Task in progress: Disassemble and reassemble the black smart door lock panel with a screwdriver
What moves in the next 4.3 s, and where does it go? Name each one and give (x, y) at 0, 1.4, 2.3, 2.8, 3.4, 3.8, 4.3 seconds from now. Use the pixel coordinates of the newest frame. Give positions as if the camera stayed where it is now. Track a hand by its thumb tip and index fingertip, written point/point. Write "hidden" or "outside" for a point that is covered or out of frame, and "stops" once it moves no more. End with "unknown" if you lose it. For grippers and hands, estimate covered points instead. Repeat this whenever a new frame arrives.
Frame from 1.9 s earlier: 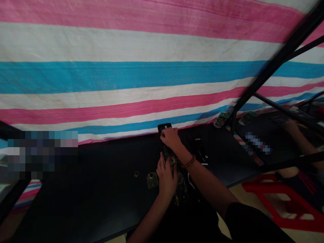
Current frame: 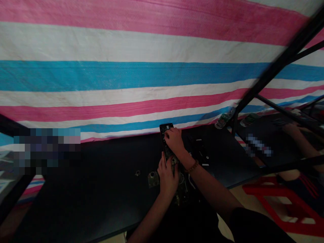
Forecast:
left hand: (174, 165)/(172, 156) (175, 165)/(172, 156) (169, 158)/(167, 151) (167, 145)/(167, 143) (164, 145)/(163, 145) (171, 164)/(163, 156) (173, 168)/(165, 158)
right hand: (166, 135)/(165, 136) (164, 136)/(163, 137) (168, 136)/(168, 136) (168, 145)/(169, 146) (167, 144)/(165, 144) (165, 134)/(164, 136) (164, 135)/(163, 137)

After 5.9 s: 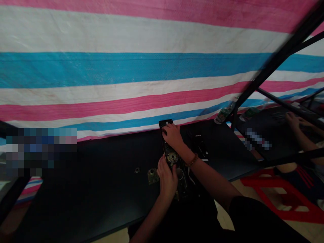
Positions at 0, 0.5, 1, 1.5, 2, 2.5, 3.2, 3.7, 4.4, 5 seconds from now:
thin white wire with connector: (165, 151) (164, 149) (164, 149) (164, 149) (164, 148) (169, 159) stops
thick off-white cable: (189, 171) (189, 171) (189, 171) (189, 171) (189, 171) (189, 171) (193, 159) (196, 158) (194, 156) (195, 155)
right hand: (163, 132)/(162, 131) (163, 129)/(162, 130) (163, 131)/(163, 132) (164, 130)/(163, 131) (162, 131)/(162, 130) (180, 126)/(177, 126) (177, 134)/(176, 135) (173, 132)/(172, 134) stops

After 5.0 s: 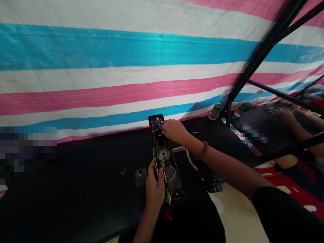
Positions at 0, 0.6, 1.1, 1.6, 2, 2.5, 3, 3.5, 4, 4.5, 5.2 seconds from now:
thick off-white cable: (187, 151) (183, 154) (180, 157) stops
right hand: (164, 130)/(164, 131) (158, 140)/(157, 139) (156, 146)/(155, 147) (155, 147)/(154, 148) (156, 145)/(154, 145) (158, 145)/(155, 146) (158, 146)/(156, 142) (170, 146)/(166, 142) (155, 136)/(151, 134) (153, 129)/(151, 130) (154, 131)/(153, 132)

